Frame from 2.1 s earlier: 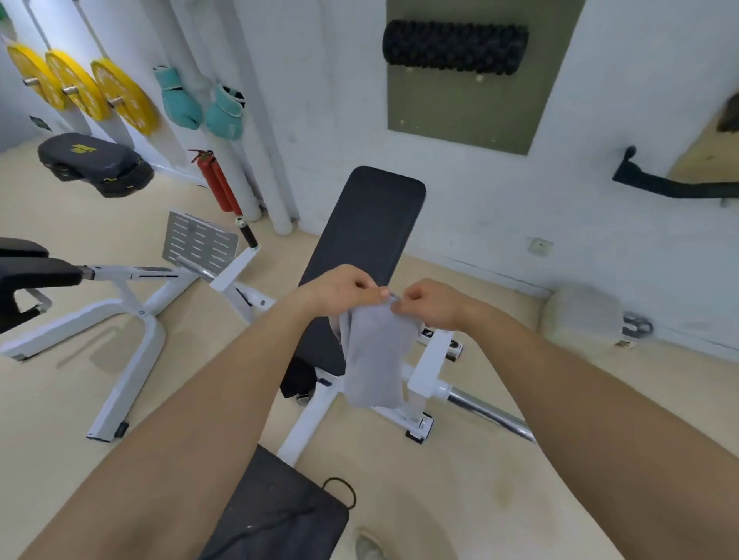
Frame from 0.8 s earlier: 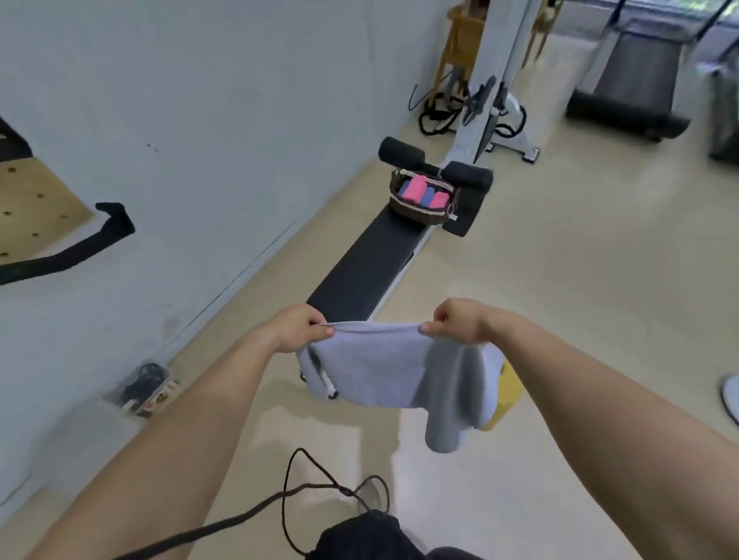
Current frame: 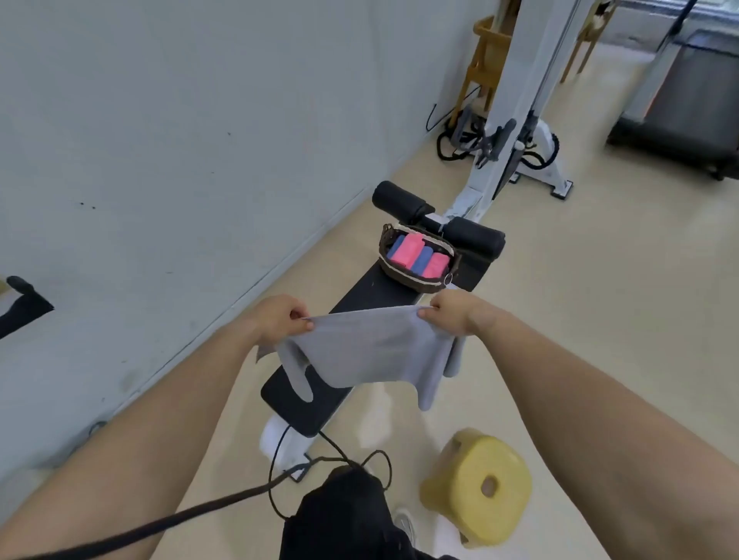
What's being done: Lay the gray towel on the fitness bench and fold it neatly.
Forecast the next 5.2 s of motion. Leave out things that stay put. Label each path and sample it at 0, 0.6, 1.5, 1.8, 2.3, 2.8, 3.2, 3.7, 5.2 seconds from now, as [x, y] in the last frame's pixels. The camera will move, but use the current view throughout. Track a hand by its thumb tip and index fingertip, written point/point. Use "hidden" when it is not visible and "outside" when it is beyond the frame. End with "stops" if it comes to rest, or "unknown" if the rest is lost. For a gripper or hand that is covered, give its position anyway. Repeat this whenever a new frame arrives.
gray towel: [369, 346] [320, 256] [361, 316] [352, 330] [350, 345] [356, 346] [355, 341] [345, 346] [335, 358]
left hand: [312, 323]/[303, 329] [259, 266]/[255, 270] [310, 343]/[309, 350] [292, 337]/[295, 346] [291, 339]/[284, 339] [309, 396]/[302, 391] [290, 397]/[283, 395] [257, 399]/[253, 398] [372, 284]/[360, 279]
right hand: [420, 309]/[439, 325] [354, 229]/[355, 232] [366, 271]/[377, 255] [341, 286]/[355, 281] [333, 295]/[334, 291] [356, 345]/[350, 339] [331, 367]/[320, 362] [317, 373]/[305, 364] [389, 303]/[384, 288]

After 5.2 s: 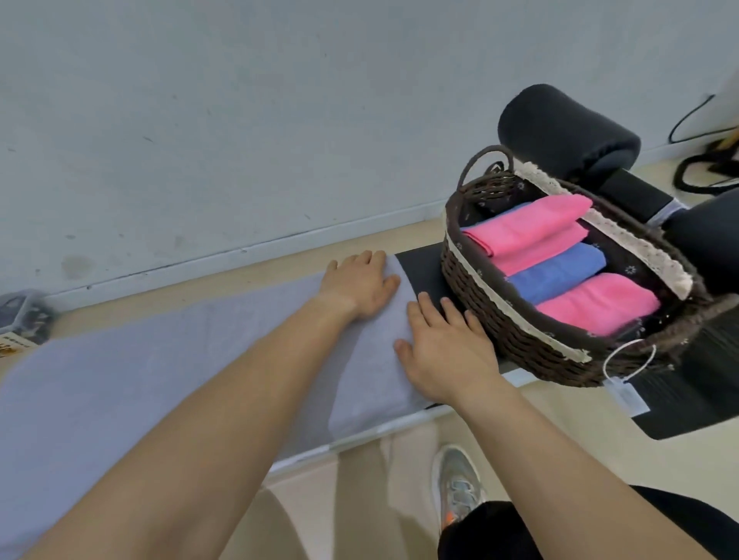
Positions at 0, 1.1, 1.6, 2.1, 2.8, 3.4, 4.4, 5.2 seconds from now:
gray towel: [173, 387] [252, 383] [217, 401] [210, 400] [266, 374] [257, 387] [329, 371] [306, 400]
left hand: [393, 275]/[380, 258] outside outside outside [18, 338]/[19, 332] [168, 239]/[172, 247] [375, 254]/[369, 252] [317, 310]/[307, 311]
right hand: [399, 334]/[412, 295] [65, 458]/[83, 426] outside outside [74, 429]/[88, 421] [288, 360]/[288, 366] [410, 319]/[412, 295] [320, 319]/[315, 311]

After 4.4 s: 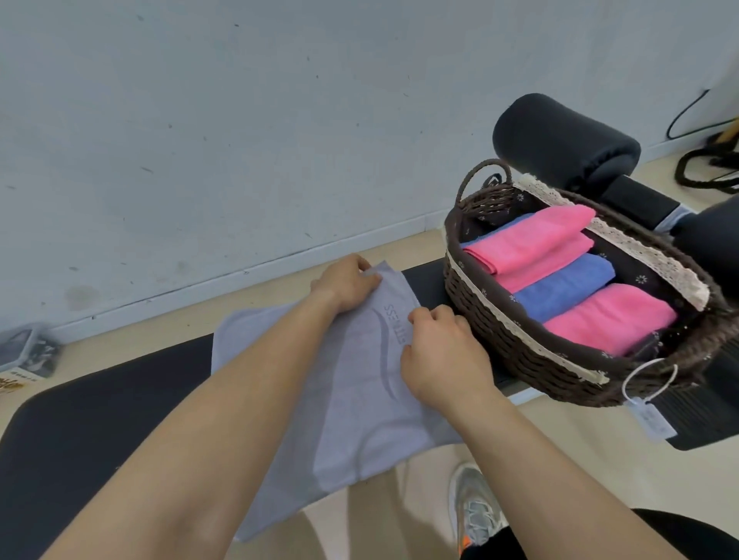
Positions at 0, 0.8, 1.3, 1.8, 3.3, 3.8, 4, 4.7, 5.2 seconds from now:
gray towel: [335, 398] [311, 437] [305, 438] [306, 440] [190, 461] [205, 407] [197, 393] [191, 444] [191, 454]
left hand: [376, 273]/[370, 271] [318, 341]/[308, 342] [313, 331]/[306, 331] [311, 331]/[291, 328] [36, 400]/[21, 407] [72, 322]/[67, 331] [56, 320]/[50, 326] [63, 518]/[44, 521] [75, 551]/outside
right hand: [415, 341]/[416, 316] [322, 351]/[316, 342] [318, 332]/[309, 334] [306, 363]/[304, 344] [281, 316]/[288, 318] [281, 285]/[283, 286] [287, 280]/[280, 275] [330, 422]/[317, 421] [334, 455]/[322, 459]

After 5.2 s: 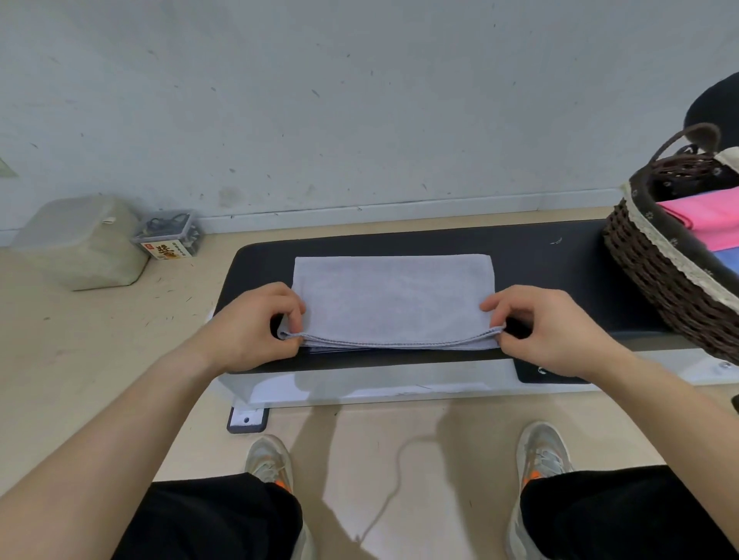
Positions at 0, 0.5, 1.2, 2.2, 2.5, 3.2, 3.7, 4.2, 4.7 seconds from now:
gray towel: [393, 303] [393, 301] [384, 305] [403, 299] [423, 304] [412, 295] [412, 295] [410, 292] [411, 290]
left hand: [301, 344]/[293, 339] [391, 285]/[387, 259] [301, 278]/[287, 252] [404, 226]/[396, 215] [450, 263]/[455, 256] [399, 258]/[406, 237] [399, 269]/[384, 239] [395, 269]/[382, 258] [392, 261]/[379, 244]
right hand: [498, 339]/[496, 334] [401, 289]/[403, 257] [423, 296]/[432, 257] [413, 269]/[412, 264] [465, 291]/[467, 274] [425, 275]/[432, 238] [418, 290]/[435, 251] [420, 282]/[408, 236] [439, 271]/[438, 266]

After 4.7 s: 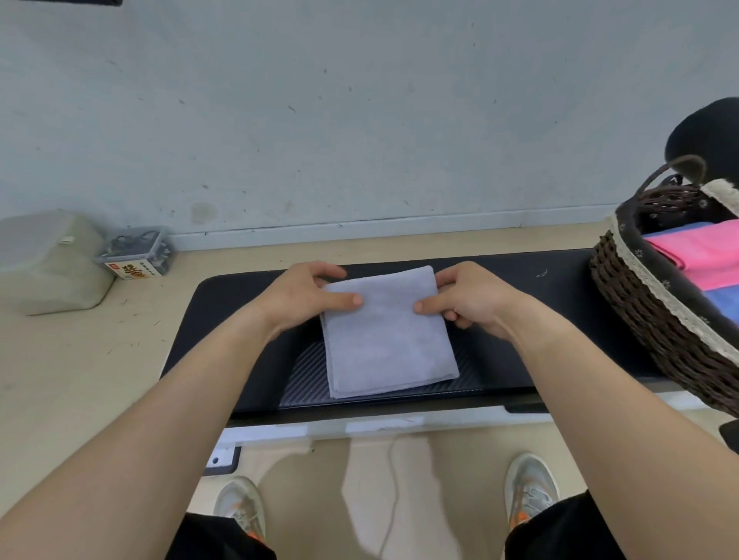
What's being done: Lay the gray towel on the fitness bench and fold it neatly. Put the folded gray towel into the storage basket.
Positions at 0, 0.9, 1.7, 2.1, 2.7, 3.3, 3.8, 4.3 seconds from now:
gray towel: [388, 333] [389, 351] [403, 356] [392, 355] [390, 359] outside outside outside
left hand: [366, 303]/[353, 281] [341, 363]/[336, 344] [383, 327]/[366, 323] [377, 326]/[365, 307] [381, 340]/[371, 325] outside/[702, 220] outside outside/[715, 285]
right hand: [418, 311]/[418, 306] [435, 303]/[432, 323] [423, 342]/[425, 342] [403, 319]/[401, 299] [397, 334]/[400, 323] outside outside outside

